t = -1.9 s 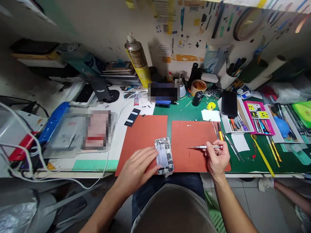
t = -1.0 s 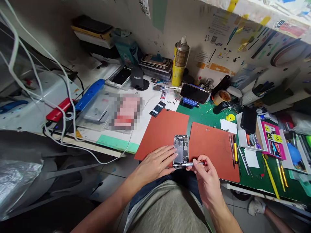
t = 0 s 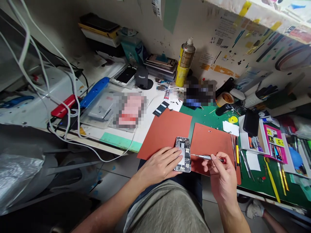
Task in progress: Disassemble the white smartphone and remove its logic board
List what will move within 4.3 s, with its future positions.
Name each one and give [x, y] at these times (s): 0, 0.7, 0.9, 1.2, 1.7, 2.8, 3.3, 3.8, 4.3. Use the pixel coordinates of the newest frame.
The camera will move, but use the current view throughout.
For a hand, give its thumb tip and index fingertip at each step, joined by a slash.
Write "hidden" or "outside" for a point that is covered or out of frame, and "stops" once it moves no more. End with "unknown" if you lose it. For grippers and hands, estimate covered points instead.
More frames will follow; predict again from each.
silver screwdriver with red cap: [208, 157] [207, 153] [206, 153] [204, 152] [210, 152] [229, 153] [230, 157] stops
metal tweezers: [233, 149] [233, 149] [233, 149] [233, 149] [233, 149] [233, 149] [245, 150] [226, 149] [202, 139]
left hand: [180, 171]/[183, 157] [185, 167]/[183, 146] [186, 164]/[184, 143] [185, 164]/[184, 146] [184, 161]/[184, 146] [184, 156]/[187, 143] [183, 157]/[186, 146] [183, 159]/[183, 147] [183, 159]/[183, 148]
right hand: [212, 156]/[216, 158] [207, 155]/[212, 158] [207, 158]/[208, 159] [206, 158]/[206, 158] [213, 159]/[211, 157] [239, 155]/[234, 156] [252, 158]/[250, 156] [220, 149]/[220, 150] [194, 137]/[195, 138]

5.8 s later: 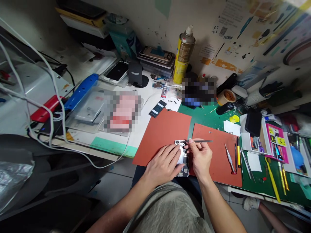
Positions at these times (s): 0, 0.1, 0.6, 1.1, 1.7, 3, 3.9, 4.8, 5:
silver screwdriver with red cap: [229, 158] [229, 158] [229, 158] [229, 158] [229, 158] [230, 157] [240, 167] [209, 151] [202, 146]
metal tweezers: [198, 141] [201, 142] [220, 134] [219, 133] [243, 150] [230, 152] stops
small metal bracket: [185, 142] [186, 142] [203, 131] stops
left hand: [182, 163]/[182, 151] [181, 163]/[182, 151] [181, 161]/[182, 151] [181, 161]/[183, 151] [180, 162]/[182, 151] [180, 163]/[185, 153] [178, 179]/[179, 166] [181, 180]/[184, 165] [181, 179]/[185, 166]
right hand: [189, 140]/[190, 141] [192, 140]/[193, 141] [219, 129]/[218, 132] [215, 129]/[215, 131] [243, 150]/[243, 148] [237, 157]/[234, 158] [234, 166]/[236, 167] [204, 152]/[213, 142] [198, 146]/[205, 138]

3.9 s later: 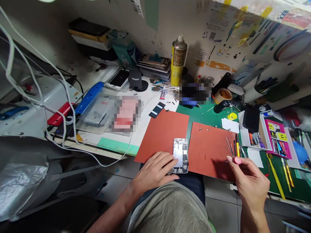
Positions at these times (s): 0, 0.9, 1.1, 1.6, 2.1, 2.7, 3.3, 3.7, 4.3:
silver screwdriver with red cap: [235, 160] [205, 146] [199, 142] [190, 148] [187, 149] stops
left hand: [177, 174]/[177, 162] [180, 175]/[183, 161] [180, 174]/[184, 162] [181, 176]/[183, 158] stops
right hand: [229, 160]/[233, 162] [200, 147]/[208, 137] [194, 142]/[201, 134] [192, 154]/[188, 151] [192, 157]/[185, 154] [190, 157]/[184, 154] [186, 155]/[182, 157] [185, 153]/[184, 157] [186, 152]/[185, 155]

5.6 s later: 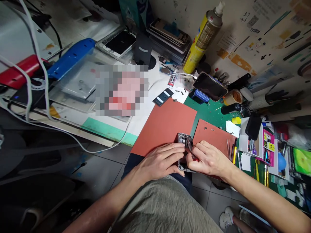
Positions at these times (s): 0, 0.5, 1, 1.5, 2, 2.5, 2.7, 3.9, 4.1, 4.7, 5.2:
silver screwdriver with red cap: [190, 148] [190, 149] [191, 149] [193, 149] [192, 149] [192, 149] [192, 149] [193, 149] [194, 150] [207, 149] [204, 147]
left hand: [185, 175]/[187, 156] [186, 175]/[187, 157] [185, 175]/[187, 156] [184, 175]/[186, 157] [184, 176]/[186, 156] [184, 174]/[187, 156] [183, 175]/[186, 156] [183, 175]/[186, 156] [183, 174]/[186, 155] [178, 172]/[184, 161] [177, 171]/[186, 158]
right hand: [192, 152]/[191, 160] [192, 152]/[190, 158] [191, 153]/[191, 158] [194, 151]/[193, 156] [193, 152]/[193, 156] [193, 153]/[191, 156] [193, 153]/[191, 156] [194, 152]/[191, 155] [195, 154]/[190, 155] [203, 152]/[211, 150] [202, 148]/[208, 148]

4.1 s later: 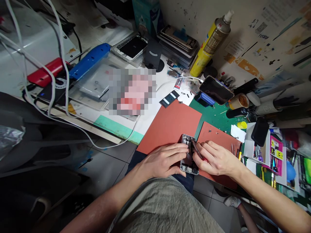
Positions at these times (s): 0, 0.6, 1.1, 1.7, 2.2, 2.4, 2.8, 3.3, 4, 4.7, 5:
opened white smartphone: [190, 155] [185, 154] [183, 154] [183, 153] [180, 155] stops
silver screwdriver with red cap: [198, 151] [210, 151] [206, 149] [214, 153] [226, 160] [227, 162] [230, 167] [228, 167] [223, 163] [221, 159] [221, 158]
left hand: [186, 174]/[189, 156] [181, 173]/[187, 162] [180, 171]/[189, 159] [186, 167]/[194, 157] [215, 151]/[215, 150] [221, 150]/[217, 154] [224, 135]/[219, 136] [224, 134]/[218, 136] [219, 133]/[216, 133] [220, 139]/[219, 137] [222, 138]/[218, 137]
right hand: [198, 155]/[194, 156] [207, 155]/[215, 153] [206, 150]/[212, 151] [217, 154]/[222, 157] [236, 163]/[236, 165] [238, 165]/[238, 166] [234, 169]/[239, 173] [232, 169]/[237, 172] [227, 165]/[229, 167] [225, 163]/[222, 165] [225, 163]/[223, 165]

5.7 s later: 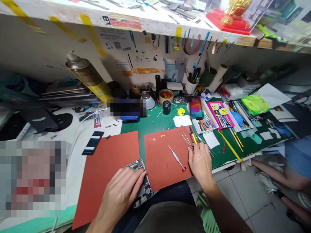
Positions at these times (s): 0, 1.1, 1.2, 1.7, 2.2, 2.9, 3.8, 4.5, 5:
metal tweezers: [187, 141] [184, 142] [183, 141] [182, 141] [182, 141] [182, 139] [181, 141] [182, 141] [191, 147]
left hand: [141, 175]/[146, 174] [117, 189]/[119, 188] [118, 188]/[120, 186] [118, 187]/[121, 184] [117, 187]/[121, 184] [118, 186]/[121, 183] [119, 186]/[121, 184] [119, 186]/[121, 184] [120, 187]/[122, 191]
right hand: [191, 147]/[190, 149] [175, 141]/[174, 140] [174, 140]/[173, 139] [173, 140]/[173, 139] [173, 140]/[172, 139] [173, 138]/[173, 137] [172, 139]/[172, 139] [173, 139]/[173, 139] [181, 146]/[183, 144]

